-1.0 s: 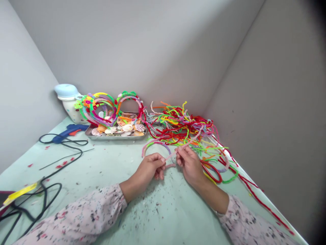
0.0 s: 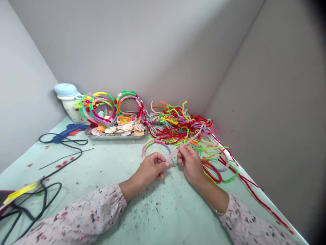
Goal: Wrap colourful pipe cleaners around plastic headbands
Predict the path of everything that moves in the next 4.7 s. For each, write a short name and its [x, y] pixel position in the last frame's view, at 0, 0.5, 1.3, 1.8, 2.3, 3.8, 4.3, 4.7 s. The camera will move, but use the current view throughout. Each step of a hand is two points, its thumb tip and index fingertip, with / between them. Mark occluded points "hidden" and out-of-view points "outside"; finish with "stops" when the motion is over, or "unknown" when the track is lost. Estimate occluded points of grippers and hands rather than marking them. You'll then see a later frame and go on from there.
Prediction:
left hand: [172, 162]/[166, 163] [169, 160]/[164, 161] [167, 157]/[164, 159] [168, 160]/[164, 162] [166, 157]/[164, 163] [168, 162]/[166, 166] [165, 162]/[166, 166] [164, 165]/[164, 170]

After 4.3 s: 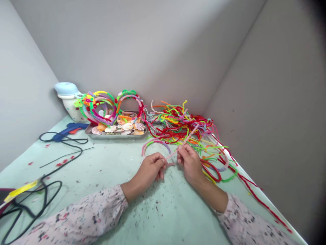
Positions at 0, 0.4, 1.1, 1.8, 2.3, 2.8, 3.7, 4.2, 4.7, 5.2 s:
light pink pipe cleaner: [185, 142] [185, 142] [183, 141] [171, 145] [170, 145] [174, 144] [191, 138] [179, 158] [177, 151] [169, 150]
headband wrapped in pink, green and purple: [158, 142] [158, 142] [158, 142] [158, 142] [158, 142] [160, 144] [170, 132] [163, 146] [160, 139] [156, 136]
left hand: [165, 161]/[166, 165] [164, 164]/[164, 169] [167, 164]/[166, 170] [164, 155]/[164, 166] [169, 165]/[167, 174] [177, 194]/[177, 195] [167, 166]/[170, 164] [164, 158]/[167, 152] [157, 151]/[160, 147] [153, 146]/[155, 141]
right hand: [180, 146]/[180, 154] [180, 146]/[180, 155] [178, 147]/[177, 151] [169, 155]/[174, 156] [171, 156]/[173, 158] [175, 154]/[174, 155] [182, 146]/[181, 143] [172, 157]/[168, 156] [175, 153]/[174, 147] [172, 153]/[174, 162]

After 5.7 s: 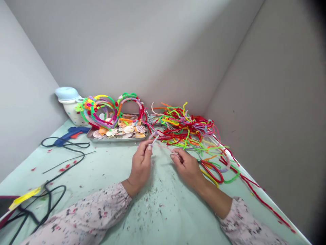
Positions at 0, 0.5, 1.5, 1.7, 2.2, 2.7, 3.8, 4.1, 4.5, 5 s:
light pink pipe cleaner: [170, 152] [171, 152] [170, 154] [170, 155] [170, 156] [171, 155] [175, 170] [169, 169] [169, 198] [170, 202]
headband wrapped in pink, green and purple: [155, 137] [156, 137] [157, 139] [158, 139] [158, 140] [158, 140] [160, 142] [164, 146] [165, 147] [165, 150]
left hand: [151, 146]/[154, 142] [151, 146]/[153, 142] [152, 147]/[154, 143] [153, 147]/[155, 144] [153, 148]/[154, 143] [153, 147]/[154, 141] [155, 149]/[159, 147] [161, 155]/[165, 153] [162, 155]/[166, 153] [164, 157]/[169, 156]
right hand: [173, 156]/[172, 153] [176, 154]/[171, 152] [175, 157]/[170, 155] [175, 157]/[169, 156] [174, 158]/[169, 158] [176, 157]/[171, 158] [174, 159]/[169, 157] [170, 162]/[168, 160] [170, 163]/[167, 161] [169, 165]/[167, 160]

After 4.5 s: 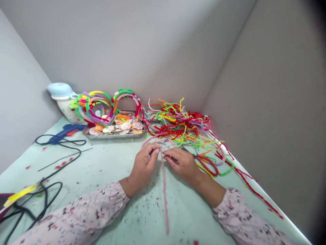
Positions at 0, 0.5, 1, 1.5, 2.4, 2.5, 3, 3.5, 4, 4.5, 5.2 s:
light pink pipe cleaner: [165, 191] [166, 194] [204, 177] [206, 160] [193, 134] [193, 133] [189, 132] [181, 127] [175, 127] [172, 128] [163, 131]
left hand: [159, 150]/[162, 148] [160, 152]/[165, 151] [161, 153]/[165, 152] [161, 153]/[166, 153] [163, 157]/[166, 157] [163, 157]/[166, 158] [163, 157]/[165, 156] [164, 158]/[167, 158] [164, 158]/[168, 158] [161, 156]/[163, 155] [161, 157]/[164, 156]

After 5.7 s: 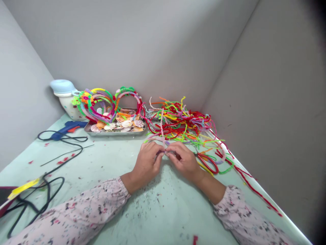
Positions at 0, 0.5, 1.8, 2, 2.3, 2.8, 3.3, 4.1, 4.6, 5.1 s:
light pink pipe cleaner: [162, 129] [161, 129] [160, 130] [160, 131] [160, 131] [161, 130] [162, 131] [163, 137] stops
headband wrapped in pink, green and purple: [158, 139] [159, 139] [158, 139] [158, 139] [158, 139] [159, 138] [161, 138] [162, 143] stops
left hand: [162, 154]/[166, 153] [163, 153]/[166, 154] [162, 153]/[166, 151] [162, 152]/[165, 151] [162, 151]/[165, 152] [163, 152]/[166, 150] [161, 151]/[164, 150] [159, 149]/[161, 148] stops
right hand: [169, 154]/[165, 151] [167, 154]/[166, 152] [168, 154]/[167, 150] [169, 152]/[168, 148] [170, 151]/[168, 150] [171, 150]/[168, 149] [172, 148]/[173, 141] [169, 150]/[172, 152] [164, 160]/[161, 152] [165, 156]/[163, 152]

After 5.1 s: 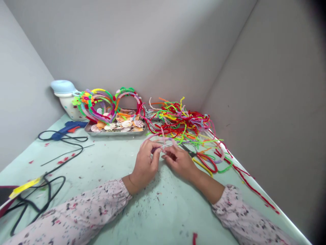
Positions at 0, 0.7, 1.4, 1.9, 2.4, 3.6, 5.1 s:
light pink pipe cleaner: [164, 137] [165, 134] [174, 143] [178, 142] [183, 149] [175, 145] [169, 148]
left hand: [159, 149]/[162, 148] [155, 144]/[156, 143] [155, 145]/[157, 144] [159, 148]/[162, 148] [160, 151]/[163, 151] [163, 155]/[168, 156] [163, 157]/[167, 159]
right hand: [165, 155]/[163, 151] [170, 157]/[166, 150] [163, 163]/[160, 159] [168, 155]/[166, 153] [169, 157]/[164, 156] [169, 152]/[168, 153] [168, 152]/[167, 155]

